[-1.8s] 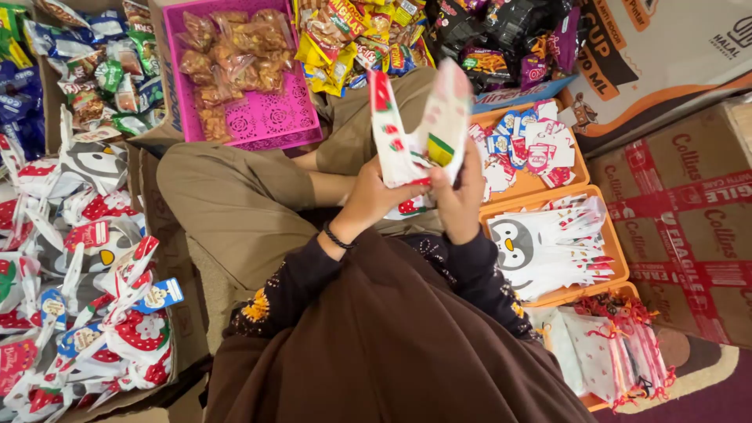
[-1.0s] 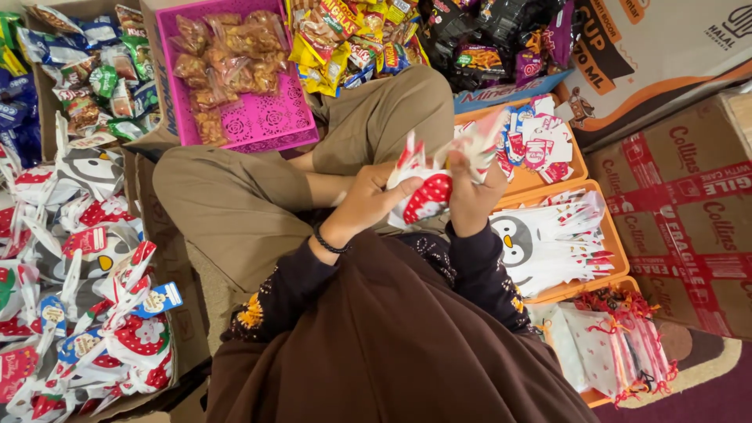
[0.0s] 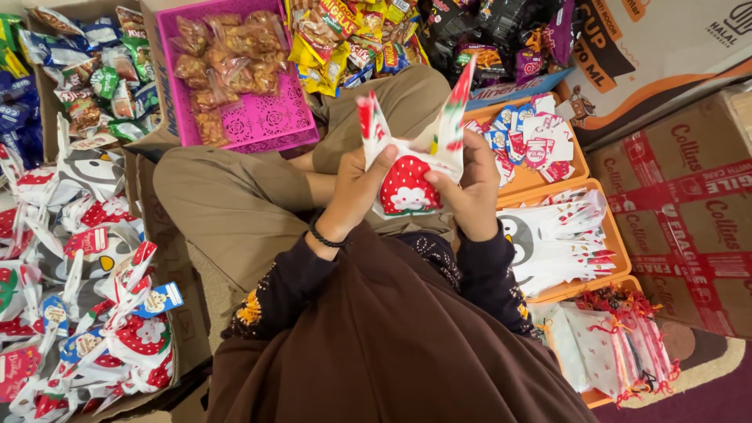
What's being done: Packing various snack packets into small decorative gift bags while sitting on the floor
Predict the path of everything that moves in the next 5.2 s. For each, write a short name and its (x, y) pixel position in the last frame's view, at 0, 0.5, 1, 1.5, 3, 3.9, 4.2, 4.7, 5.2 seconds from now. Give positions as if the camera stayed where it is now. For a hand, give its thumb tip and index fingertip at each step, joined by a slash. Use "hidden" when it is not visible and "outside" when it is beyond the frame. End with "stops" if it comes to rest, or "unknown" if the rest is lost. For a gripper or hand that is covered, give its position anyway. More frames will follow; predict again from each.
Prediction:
white strawberry-print gift bag: (410, 182) (414, 193) (421, 190) (412, 179) (414, 163) (415, 179) (422, 179) (436, 182) (413, 186)
left hand: (393, 148)/(400, 163) (412, 156)/(396, 193) (431, 202)/(420, 131) (399, 153)/(395, 147) (399, 144)/(383, 123) (403, 145)/(421, 132) (404, 146)/(428, 140) (437, 182)/(441, 156) (380, 131)/(402, 120)
right hand: (420, 176)/(449, 133) (456, 150)/(466, 160) (462, 148)/(469, 146) (496, 150)/(467, 128) (447, 164)/(457, 143) (456, 153)/(449, 132) (475, 141)/(463, 132) (454, 146)/(445, 133) (448, 159)/(446, 143)

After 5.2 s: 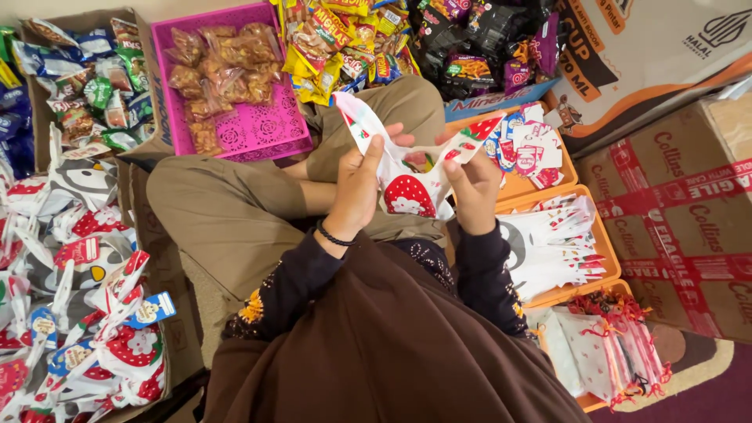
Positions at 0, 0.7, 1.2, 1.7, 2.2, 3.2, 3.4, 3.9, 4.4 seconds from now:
white strawberry-print gift bag: (411, 190) (410, 191) (411, 190) (402, 193) (378, 181) (368, 185) (367, 187) (375, 189) (377, 192)
pink and white paper gift tag: hidden hidden hidden (489, 157) (444, 110) (442, 120) (455, 122) (448, 126) (427, 144)
left hand: (379, 137)/(400, 127) (398, 151)/(411, 149) (393, 150)/(408, 148) (367, 148)/(382, 144) (321, 142)/(341, 135) (319, 144)/(338, 137) (327, 144)/(345, 139) (340, 145)/(356, 140) (341, 146)/(358, 140)
right hand: (445, 165)/(443, 149) (503, 148)/(498, 146) (467, 189)/(477, 185) (495, 159)/(495, 159) (459, 112)/(457, 115) (444, 115)/(444, 119) (462, 113)/(464, 116) (444, 115)/(449, 118) (420, 137)/(425, 128)

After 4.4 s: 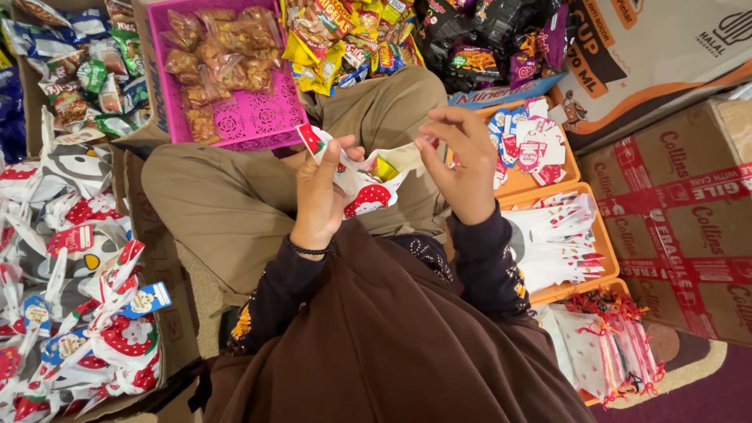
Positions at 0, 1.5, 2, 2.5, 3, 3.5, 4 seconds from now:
white strawberry-print gift bag: (370, 192) (412, 178) (410, 185) (414, 199) (398, 197) (409, 190) (389, 179)
pink and white paper gift tag: (423, 143) (452, 175) (442, 185) (441, 204) hidden hidden hidden
left hand: (334, 143)/(351, 137) (402, 160)/(394, 111) (404, 144)/(409, 155) (416, 189)/(400, 192) (414, 163)/(423, 154) (369, 131)/(380, 136) (322, 124)/(333, 130)
right hand: (416, 136)/(421, 127) (474, 123)/(481, 106) (450, 151)/(467, 146) (433, 158)/(431, 150) (431, 178)/(418, 173) (453, 174)/(434, 160) (491, 173)/(469, 174)

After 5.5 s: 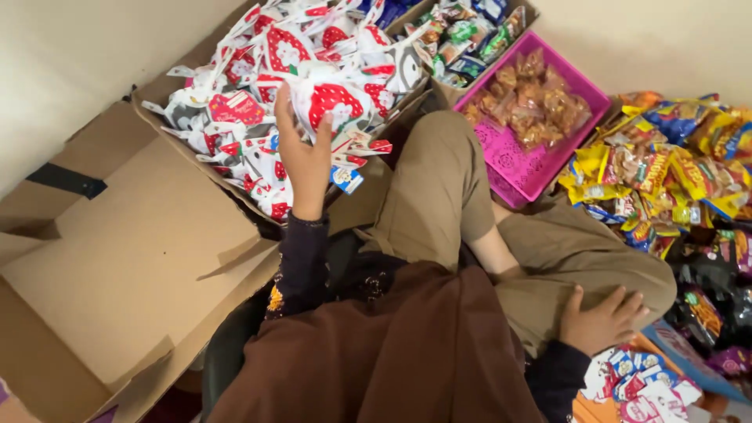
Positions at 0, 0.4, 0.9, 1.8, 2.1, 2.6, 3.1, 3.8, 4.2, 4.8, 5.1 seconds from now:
white strawberry-print gift bag: (331, 106) (300, 74) (285, 92) stops
white penguin-print gift bag: outside outside outside outside outside outside outside outside outside (688, 266) (658, 214)
left hand: (330, 118)/(283, 85) (293, 84)/(264, 60) (335, 91)/(324, 59) (475, 135)/(474, 123) (451, 141)/(429, 133) (448, 142)/(427, 127) (445, 141)/(423, 126) (449, 137)/(425, 120) (454, 140)/(440, 121) (598, 267)/(598, 252) (571, 231)/(558, 226)
right hand: (577, 288)/(622, 290) (570, 297)/(614, 301) (567, 289)/(611, 292) (597, 331)/(627, 330) (571, 418)/outside outside outside outside outside (628, 279)/(631, 270) (625, 250)/(658, 238)

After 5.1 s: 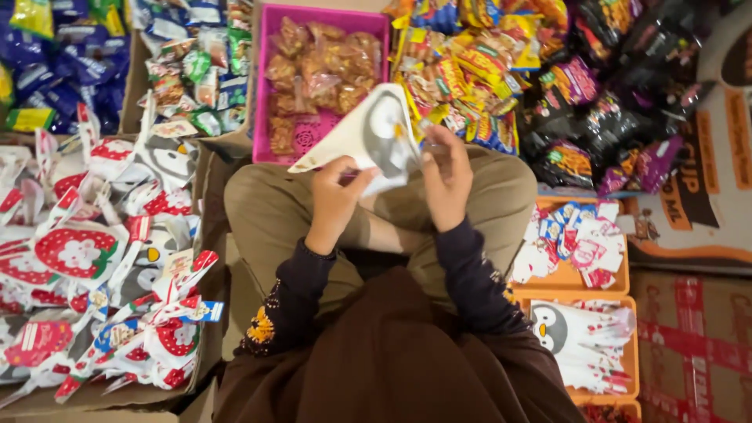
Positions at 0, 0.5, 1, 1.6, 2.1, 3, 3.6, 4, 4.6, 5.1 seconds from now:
white penguin-print gift bag: (378, 139) (357, 162) (333, 168) (228, 122) (238, 108) (233, 115) (316, 88) (335, 70) (338, 97) (319, 139)
clear packet of brown snacks: hidden hidden hidden hidden (327, 89) (318, 110) (337, 100) (332, 113) (325, 132) (319, 148)
left hand: (378, 172)/(365, 176) (363, 179)/(356, 164) (322, 174)/(324, 162) (241, 135)/(182, 107) (248, 129)/(226, 96) (250, 138)/(220, 101) (323, 127)/(318, 66) (334, 120)/(342, 62) (332, 121)/(333, 70) (289, 125)/(302, 113)
right hand: (425, 156)/(435, 128) (367, 173)/(373, 161) (378, 157)/(374, 170) (347, 133)/(352, 121) (324, 97)/(329, 75) (329, 97)/(321, 84) (335, 113)/(343, 77) (340, 122)/(334, 101) (350, 108)/(373, 73) (339, 92)/(337, 114)

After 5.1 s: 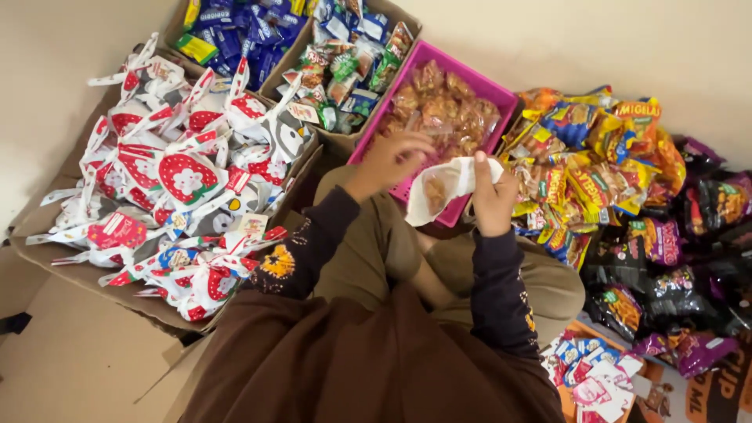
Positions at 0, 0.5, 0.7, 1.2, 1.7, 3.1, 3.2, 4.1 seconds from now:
white penguin-print gift bag: (447, 188) (444, 170) (448, 170) (454, 151) (462, 152) (388, 181) (379, 180) (349, 130)
clear packet of brown snacks: (436, 192) (437, 174) (443, 173) (449, 153) (446, 155) hidden hidden hidden
green and white snack packet: (328, 118) (333, 116) (342, 119) (417, 113) (416, 151) (387, 186) (380, 187) (374, 135)
left hand: (417, 158)/(433, 153) (343, 121)/(324, 100) (340, 107)/(336, 102) (396, 117)/(413, 94) (389, 149)/(414, 170) (391, 230)/(380, 190) (383, 240)/(379, 206) (264, 41)/(257, 35)
right hand: (482, 156)/(468, 172) (500, 154)/(482, 167) (506, 148)/(486, 160) (519, 128)/(493, 134) (506, 125)/(476, 142) (408, 154)/(395, 176) (405, 152)/(393, 178) (406, 100)/(393, 108)

